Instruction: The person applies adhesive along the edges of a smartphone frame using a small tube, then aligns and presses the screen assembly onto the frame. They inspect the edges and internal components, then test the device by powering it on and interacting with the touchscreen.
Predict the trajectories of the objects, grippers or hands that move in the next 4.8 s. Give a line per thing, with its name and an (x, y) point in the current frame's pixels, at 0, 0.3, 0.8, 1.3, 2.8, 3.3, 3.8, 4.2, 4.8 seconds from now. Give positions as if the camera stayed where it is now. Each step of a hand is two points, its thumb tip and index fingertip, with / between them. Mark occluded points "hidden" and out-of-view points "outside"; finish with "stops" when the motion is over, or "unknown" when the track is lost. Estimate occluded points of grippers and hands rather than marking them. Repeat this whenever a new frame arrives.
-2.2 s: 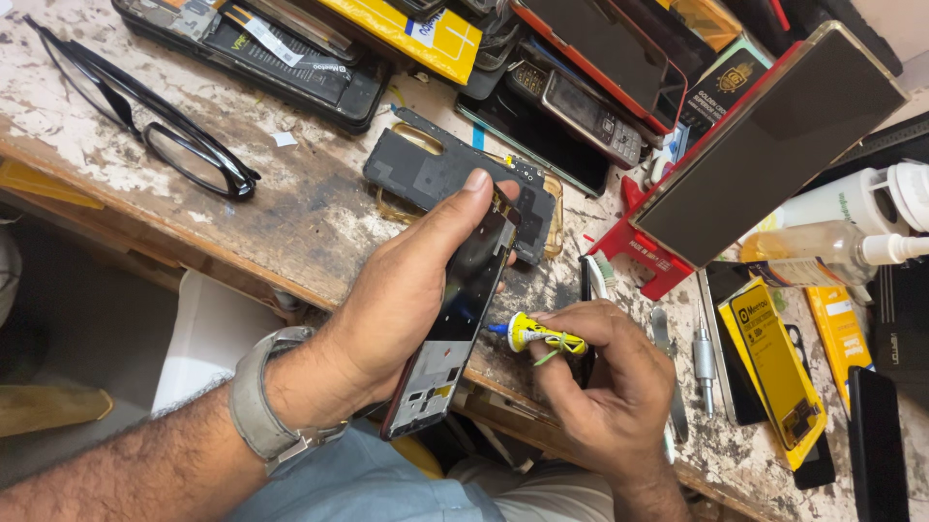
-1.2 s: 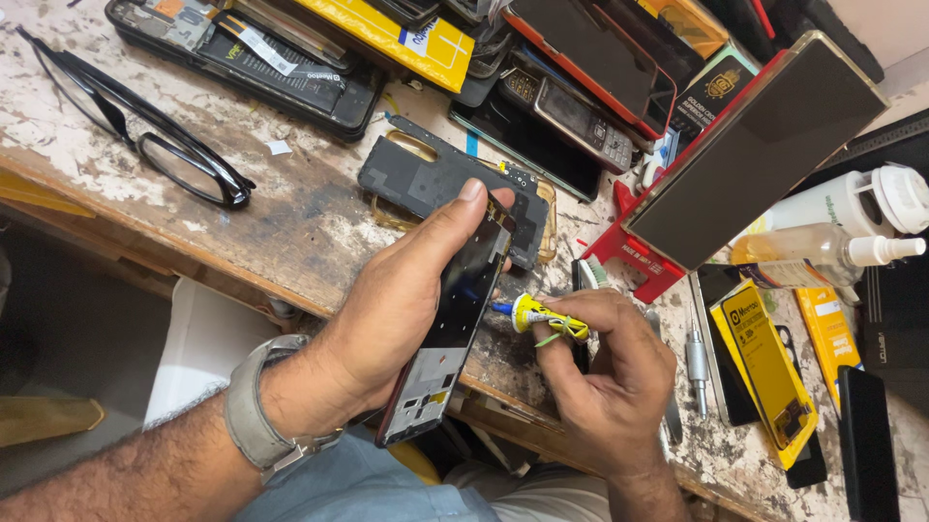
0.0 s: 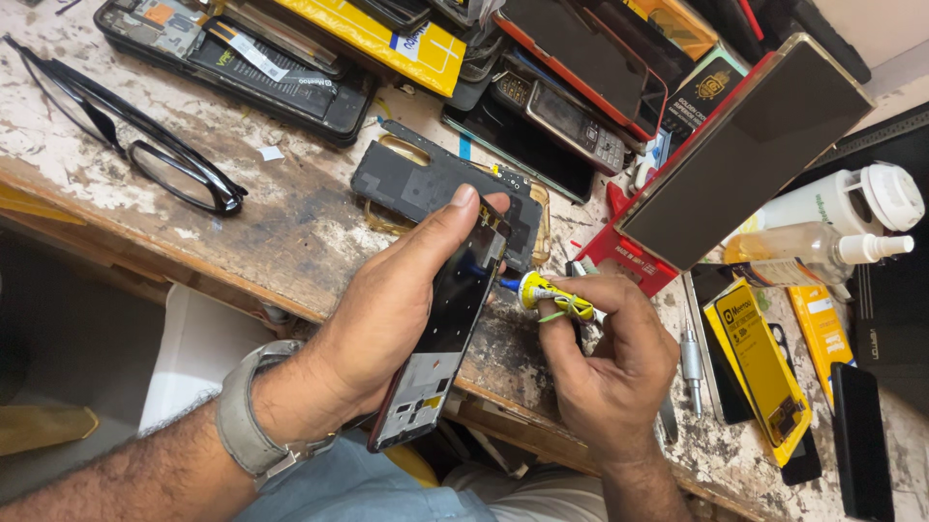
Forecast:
smartphone frame with battery: (441, 328) (442, 327) (442, 327) (441, 324) (441, 319) (429, 310) (438, 324) (436, 357) (430, 414)
yellow adhesive tube: (549, 294) (551, 286) (554, 279) (540, 321) (522, 351) (605, 336) (663, 330) (669, 326) (642, 352)
left hand: (452, 198)/(515, 211) (455, 200)/(515, 210) (452, 199)/(516, 212) (451, 194)/(513, 206) (444, 190)/(509, 207) (404, 171)/(492, 188) (380, 164)/(503, 187) (367, 181)/(516, 210) (374, 243)/(509, 267)
right hand: (548, 304)/(557, 284) (553, 294)/(561, 275) (555, 288)/(567, 268) (542, 330)/(553, 312) (527, 357)/(535, 337) (597, 340)/(620, 328) (658, 336)/(686, 330) (660, 334)/(690, 341) (631, 356)/(663, 355)

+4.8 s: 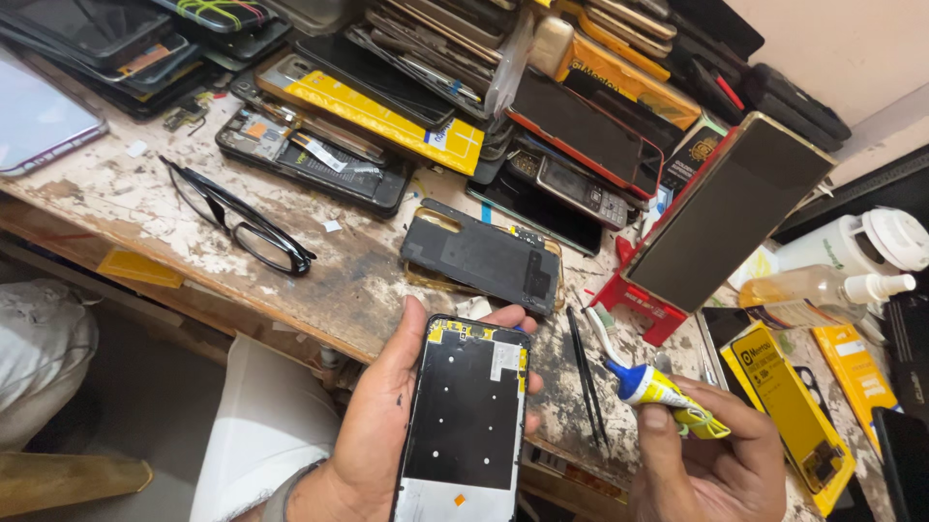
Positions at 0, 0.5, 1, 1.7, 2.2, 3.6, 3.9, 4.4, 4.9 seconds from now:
smartphone frame with battery: (462, 452) (470, 474) (472, 480) (472, 482) (473, 480) (488, 476) (488, 476) (458, 489) (461, 494)
yellow adhesive tube: (666, 396) (607, 383) (589, 380) (590, 380) (595, 380) (533, 375) (534, 392) (620, 399) (620, 406)
small blue tube cap: hidden (522, 347) (520, 350) (519, 350) (520, 350) hidden (542, 352) (529, 357) (529, 356)
left hand: (411, 296)/(530, 314) (420, 319)/(529, 333) (425, 325)/(528, 335) (427, 326)/(529, 331) (427, 329)/(526, 333) (441, 328)/(540, 336) (439, 329)/(538, 340) (403, 317)/(536, 338) (403, 319)/(537, 337)
right hand: (656, 400)/(688, 398) (599, 394)/(627, 371) (585, 392)/(605, 369) (583, 390)/(606, 367) (588, 394)/(611, 368) (536, 380)/(559, 358) (533, 399)/(558, 378) (608, 419)/(638, 398) (603, 422)/(632, 400)

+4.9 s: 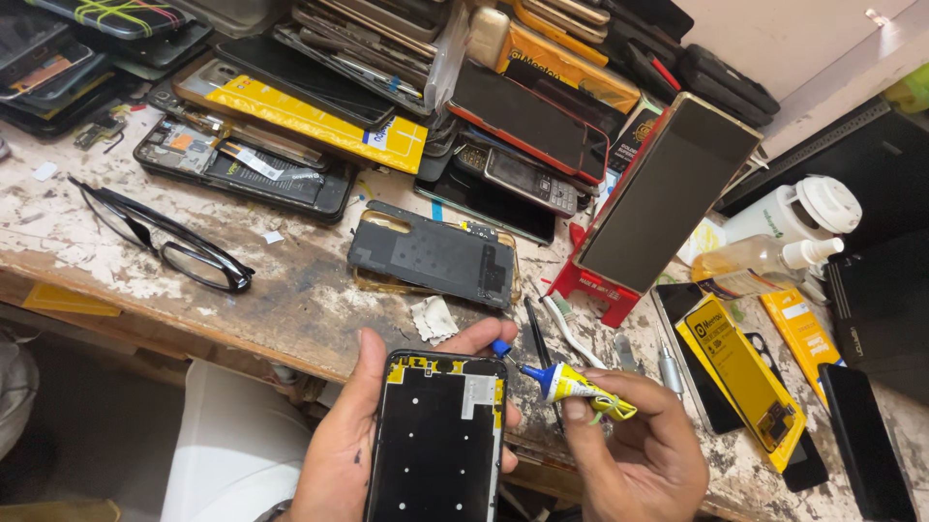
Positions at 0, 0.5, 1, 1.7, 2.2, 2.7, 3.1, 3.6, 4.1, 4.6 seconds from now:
smartphone frame with battery: (434, 496) (449, 494) (456, 491) (331, 448) (268, 406) (290, 395) (439, 404) (440, 386) (443, 395) (451, 382)
yellow adhesive tube: (584, 390) (580, 384) (574, 361) (450, 329) (419, 308) (446, 310) stops
small blue tube cap: (501, 348) (500, 342) (498, 338) (387, 315) (366, 296) (380, 298) stops
screen assembly with yellow backing: (742, 376) (742, 376) (742, 376) (742, 376) (742, 376) (723, 367) (749, 357) (815, 405) (841, 376) (848, 375)
left hand: (361, 326)/(500, 330) (362, 348)/(489, 332) (356, 370)/(480, 337) (215, 373)/(343, 325) (264, 356)/(279, 338) (290, 314)/(329, 315) (309, 281)/(447, 256) (313, 265)/(454, 242) (325, 259)/(467, 254) (343, 253)/(464, 253)
right hand: (573, 406)/(599, 382) (574, 402)/(602, 381) (577, 372)/(585, 353) (453, 343)/(456, 310) (401, 323)/(407, 282) (722, 383)/(761, 349) (723, 381)/(765, 327) (777, 369)/(783, 336) (903, 395)/(897, 385) (901, 382)/(855, 316)

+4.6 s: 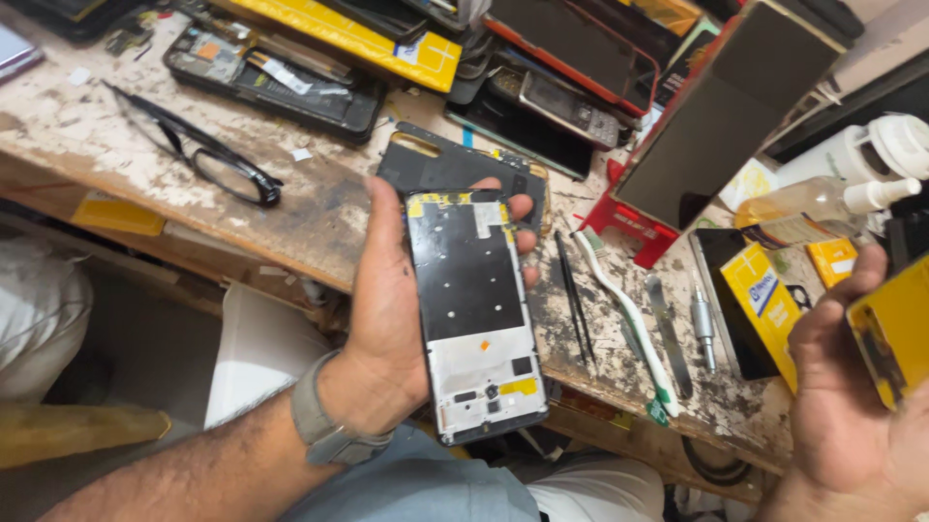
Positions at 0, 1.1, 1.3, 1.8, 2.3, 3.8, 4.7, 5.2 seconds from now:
smartphone frame with battery: (475, 315) (485, 309) (487, 310) (504, 288) (512, 283) (545, 291) (553, 293) (554, 298)
screen assembly with yellow backing: (894, 334) (661, 324) (616, 313) (629, 306) (627, 302) (594, 297) (584, 298) (583, 302)
left hand: (370, 180)/(494, 185) (383, 182)/(484, 165) (392, 182)/(484, 162) (440, 223)/(489, 151) (463, 228)/(480, 141) (505, 196)/(540, 145) (514, 189)/(554, 158) (519, 194)/(560, 165)
right hand: outside/(912, 272) (588, 387)/(739, 274) (537, 380)/(686, 262) (522, 356)/(709, 270) (538, 346)/(712, 273) (544, 357)/(661, 264) (551, 350)/(654, 272) (548, 354)/(651, 276)

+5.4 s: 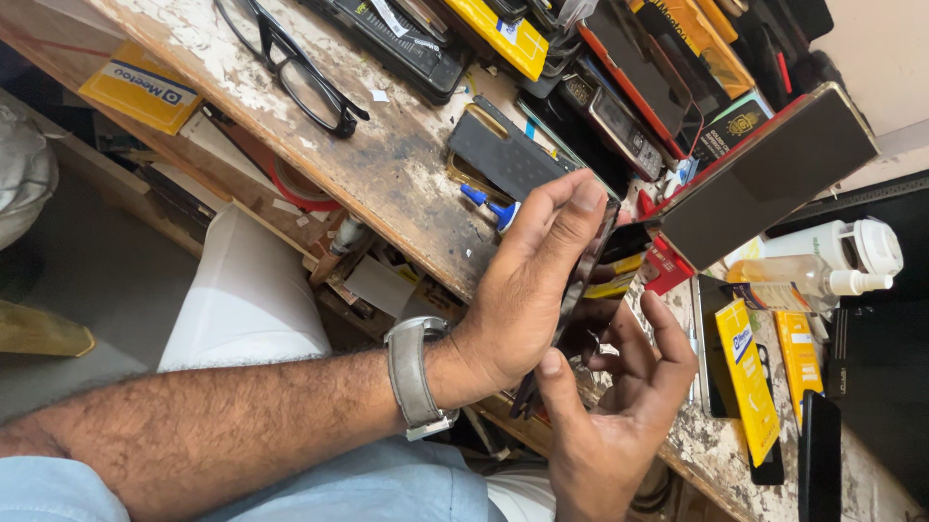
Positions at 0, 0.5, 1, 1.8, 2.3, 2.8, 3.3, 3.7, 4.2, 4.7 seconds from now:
smartphone frame with battery: (569, 304) (572, 305) (596, 316) (650, 331) (648, 330) (639, 327) (581, 315) (592, 318) (590, 304) (604, 306)
screen assembly with yellow backing: (591, 315) (585, 315) (605, 319) (708, 342) (707, 339) (690, 332) (593, 323) (614, 325) (605, 309) (614, 310)
left hand: (576, 199)/(605, 185) (588, 204)/(602, 187) (642, 203)/(601, 186) (628, 424)/(629, 206) (608, 431)/(628, 221) (658, 371)/(641, 215) (632, 301)/(625, 236) (639, 305)/(638, 238) (628, 269)/(627, 224) (649, 271)/(629, 212)
right hand: (541, 355)/(652, 304) (541, 353)/(644, 296) (586, 348)/(639, 286) (716, 371)/(664, 313) (714, 372)/(652, 308) (686, 365)/(643, 309) (609, 368)/(630, 299) (705, 424)/(647, 306) (566, 479)/(616, 379) (579, 456)/(630, 429)

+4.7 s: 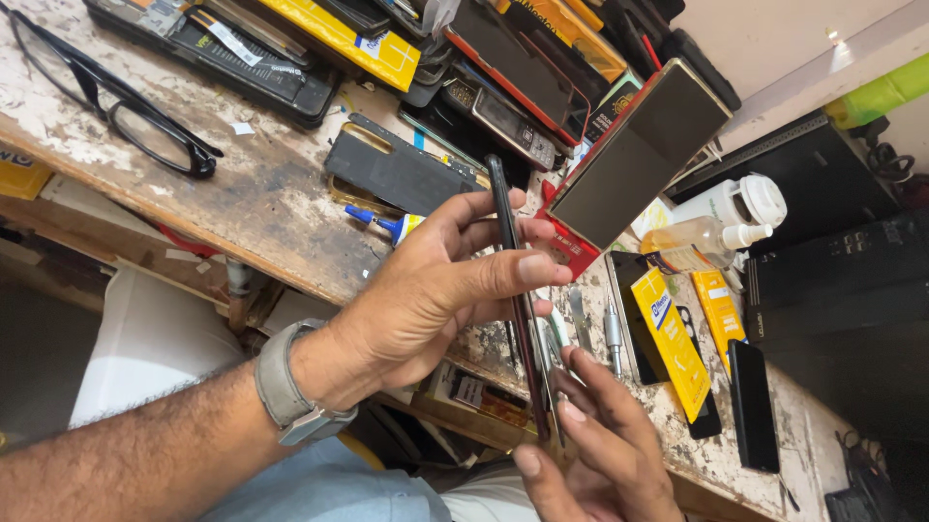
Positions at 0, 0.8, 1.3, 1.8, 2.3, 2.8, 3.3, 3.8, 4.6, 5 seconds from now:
smartphone frame with battery: (520, 299) (543, 302) (583, 278) (605, 257) (470, 277) (416, 291) (428, 290) (404, 284) (392, 294) (391, 290)
screen assembly with yellow backing: (530, 302) (552, 302) (611, 280) hidden hidden hidden hidden hidden hidden hidden
left hand: (544, 260)/(529, 204) (583, 269)/(542, 204) (637, 247)/(581, 194) (632, 236)/(573, 181) (411, 178)/(541, 220) (396, 238)/(487, 234) (420, 242)/(484, 231) (323, 202)/(460, 224) (329, 240)/(444, 243) (335, 244)/(444, 243)
right hand: (525, 450)/(565, 414) (576, 436)/(574, 413) (607, 410)/(638, 378) (662, 391)/(661, 348) (567, 383)/(543, 343) (513, 380)/(524, 360) (513, 370)/(516, 354) (561, 402)/(549, 381) (661, 388)/(591, 393) (552, 483)/(495, 489)

